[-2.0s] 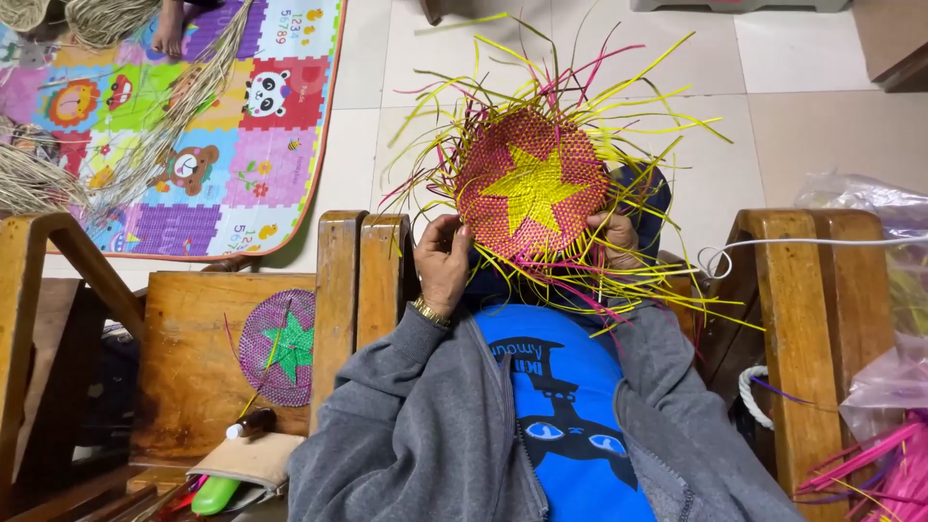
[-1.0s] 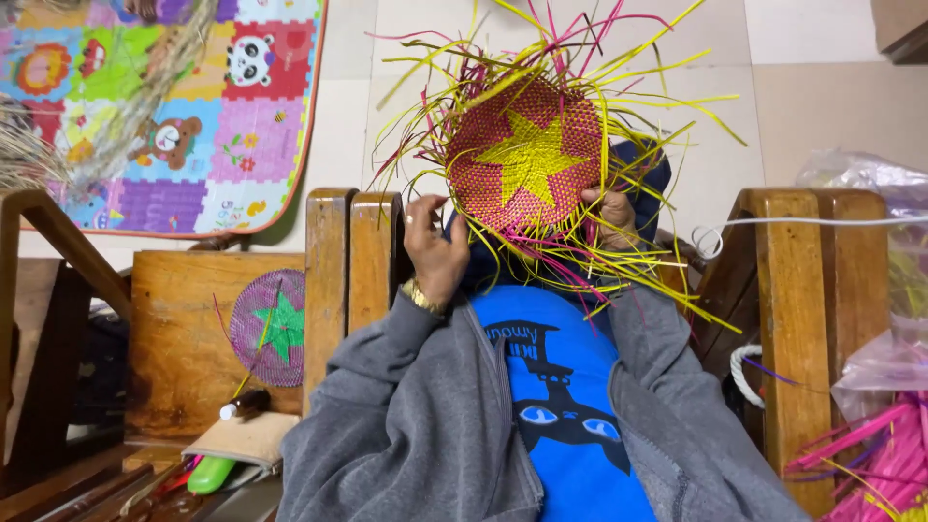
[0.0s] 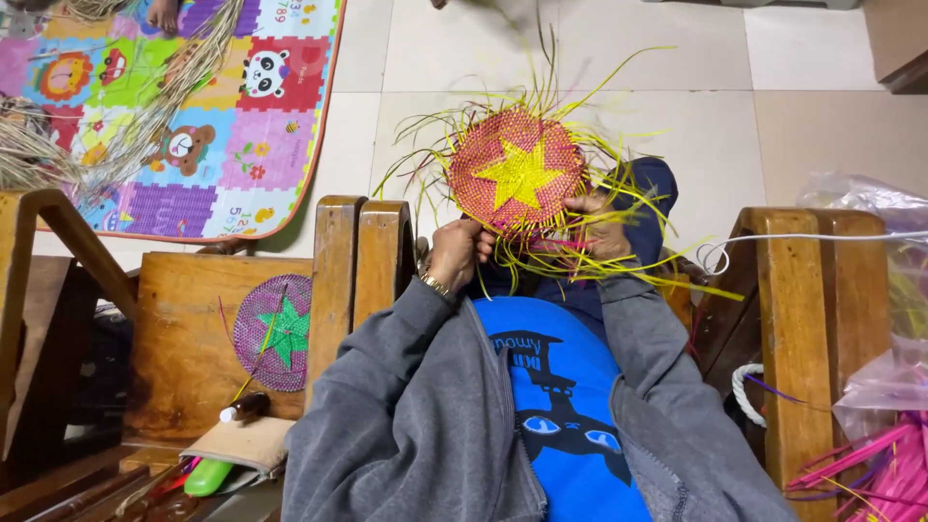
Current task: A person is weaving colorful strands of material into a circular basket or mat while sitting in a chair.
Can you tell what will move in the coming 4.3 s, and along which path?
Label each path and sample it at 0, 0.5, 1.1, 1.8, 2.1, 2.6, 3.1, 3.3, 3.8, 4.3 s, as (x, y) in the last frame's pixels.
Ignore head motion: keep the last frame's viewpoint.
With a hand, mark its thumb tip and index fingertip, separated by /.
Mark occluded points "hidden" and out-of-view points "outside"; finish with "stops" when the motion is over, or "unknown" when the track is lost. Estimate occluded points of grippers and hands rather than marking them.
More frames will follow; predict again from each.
pink and yellow woven star mat with loose strands: (516, 173) (517, 169) (514, 170) (515, 174) (516, 173) (533, 174) (526, 206) (535, 198) (533, 212) (532, 209)
left hand: (480, 223)/(481, 224) (476, 209)/(467, 198) (480, 229)/(489, 224) (482, 238)/(492, 229) (491, 227)/(492, 225) (498, 191)/(506, 190) (499, 230)/(507, 228) (506, 230)/(512, 228) (497, 223)/(499, 227) (503, 230)/(504, 229)
right hand: (556, 206)/(550, 188) (567, 204)/(563, 193) (563, 209)/(563, 204) (565, 198)/(557, 202) (578, 198)/(566, 192) (541, 200)/(560, 185) (544, 257)/(533, 243) (499, 243)/(491, 230) (516, 254)/(524, 254) (502, 244)/(493, 236)

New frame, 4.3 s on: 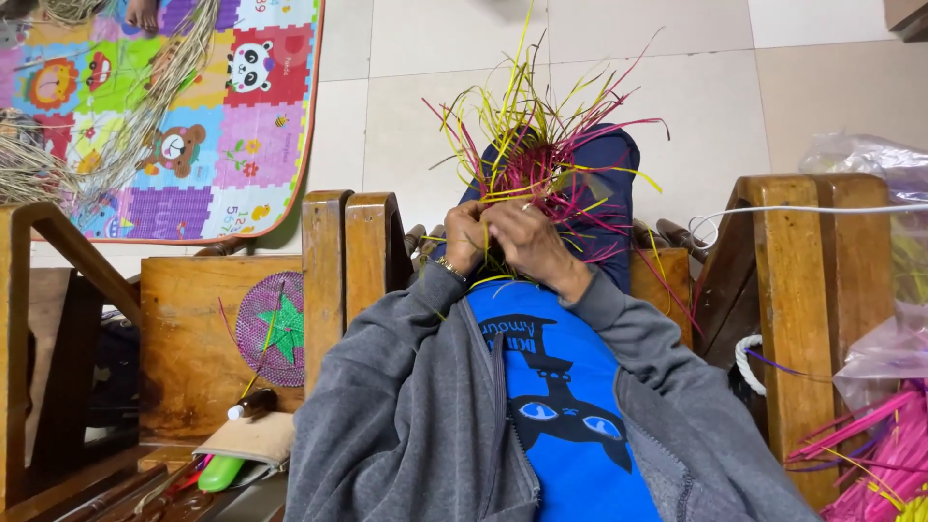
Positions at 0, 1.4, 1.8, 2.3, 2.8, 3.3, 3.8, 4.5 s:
left hand: (494, 212)/(496, 210) (505, 207)/(507, 213) (503, 209)/(503, 213) (509, 207)/(508, 207) (487, 206)/(486, 212) (522, 176)/(494, 165) (493, 174)/(477, 171) (490, 195)/(492, 191)
right hand: (489, 226)/(480, 219) (518, 202)/(513, 191) (529, 195)/(515, 194) (528, 90)/(495, 116) (533, 67)/(534, 81) (495, 234)/(506, 234) (515, 197)/(509, 197) (496, 212)/(490, 195)

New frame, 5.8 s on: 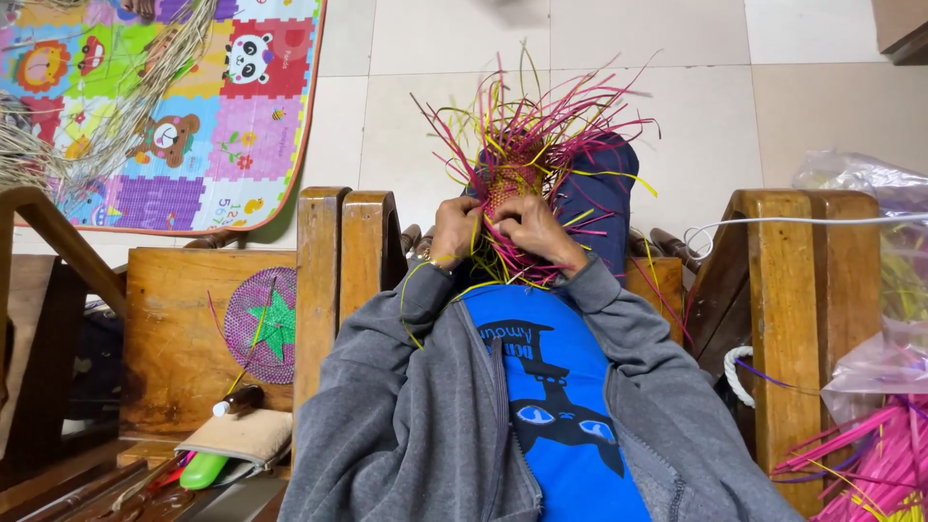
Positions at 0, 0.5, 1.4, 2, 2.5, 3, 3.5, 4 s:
right hand: (496, 224)/(490, 222) (493, 225)/(493, 226) (496, 195)/(490, 193) (496, 202)/(493, 191) (497, 209)/(496, 209) (493, 202)/(490, 198) (508, 239)/(508, 240) (490, 202)/(490, 198)

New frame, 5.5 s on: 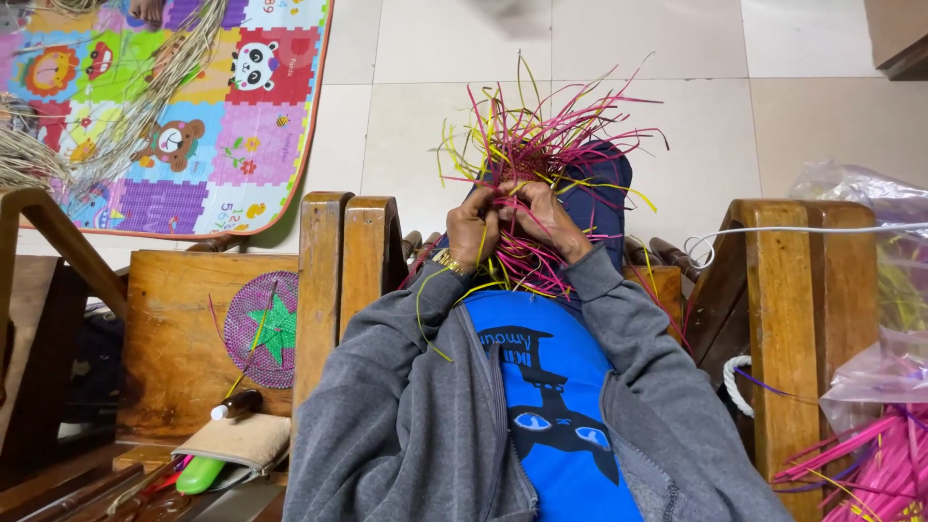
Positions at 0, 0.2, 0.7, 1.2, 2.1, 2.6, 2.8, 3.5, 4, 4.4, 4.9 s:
left hand: (491, 209)/(498, 196) (492, 195)/(496, 192) (482, 210)/(485, 213) (487, 209)/(490, 213) (502, 212)/(504, 214) (492, 212)/(500, 207) (493, 208)/(499, 210) (494, 211)/(502, 210) (494, 209)/(498, 216) (503, 209)/(497, 210) (499, 202)/(499, 198)
right hand: (500, 211)/(494, 197) (485, 218)/(483, 216) (496, 211)/(491, 198) (487, 202)/(486, 202) (509, 202)/(508, 205) (498, 209)/(497, 194) (493, 214)/(492, 211) (498, 212)/(492, 206) (497, 213)/(496, 212) (496, 198)/(489, 201) (505, 203)/(503, 196)

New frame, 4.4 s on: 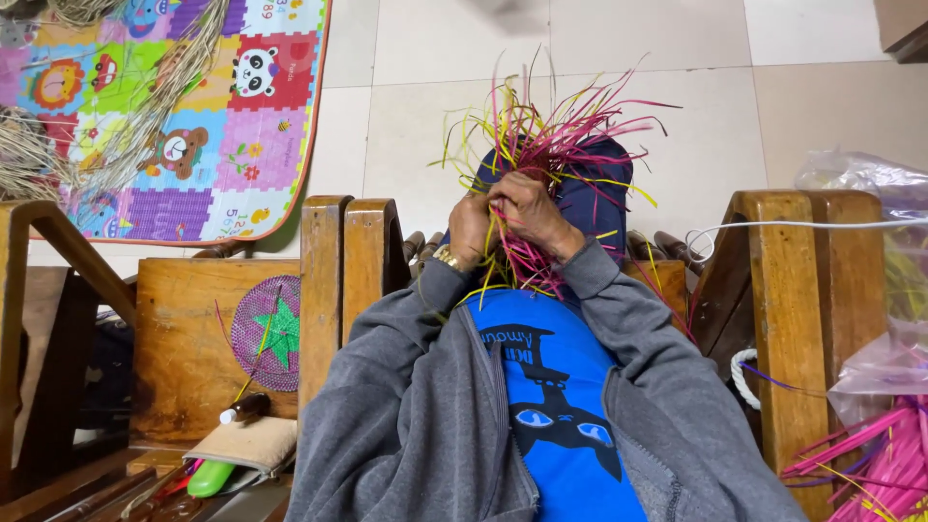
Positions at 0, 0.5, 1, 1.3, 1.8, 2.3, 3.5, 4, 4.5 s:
left hand: (501, 206)/(496, 208) (498, 199)/(499, 195) (499, 208)/(509, 200) (495, 203)/(501, 196) (499, 197)/(507, 190) (485, 195)/(485, 181) (490, 194)/(489, 195) (482, 215)/(490, 218) (479, 205)/(486, 205)
right hand: (494, 196)/(487, 198) (503, 200)/(501, 193) (510, 197)/(503, 194) (504, 198)/(502, 194) (501, 187)/(504, 182) (499, 220)/(497, 216) (500, 188)/(492, 184) (504, 183)/(499, 177) (490, 181)/(486, 169)

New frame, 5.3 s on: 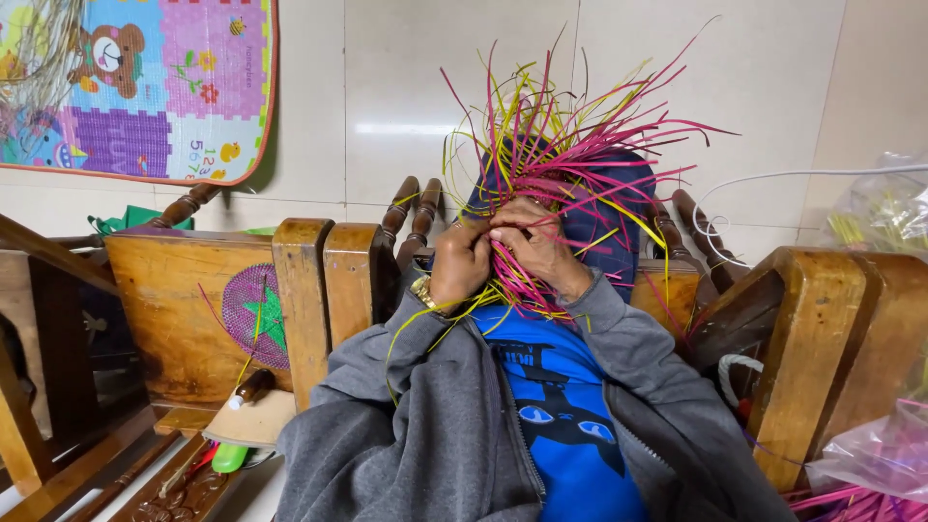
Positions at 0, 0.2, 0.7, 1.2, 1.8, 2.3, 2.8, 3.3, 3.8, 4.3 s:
left hand: (487, 233)/(496, 227) (485, 232)/(493, 228) (490, 222)/(491, 216) (494, 218)/(495, 217) (495, 219)/(499, 215) (501, 214)/(508, 208) (508, 218)/(511, 211) (514, 213)/(499, 225) (490, 220)/(500, 222) (501, 220)/(504, 222)
right hand: (489, 229)/(490, 224) (489, 234)/(491, 231) (496, 209)/(493, 211) (516, 226)/(508, 230) (507, 230)/(502, 232) (513, 207)/(511, 207) (516, 227)/(507, 210) (449, 304)/(449, 309) (504, 225)/(494, 214) (517, 215)/(505, 214)

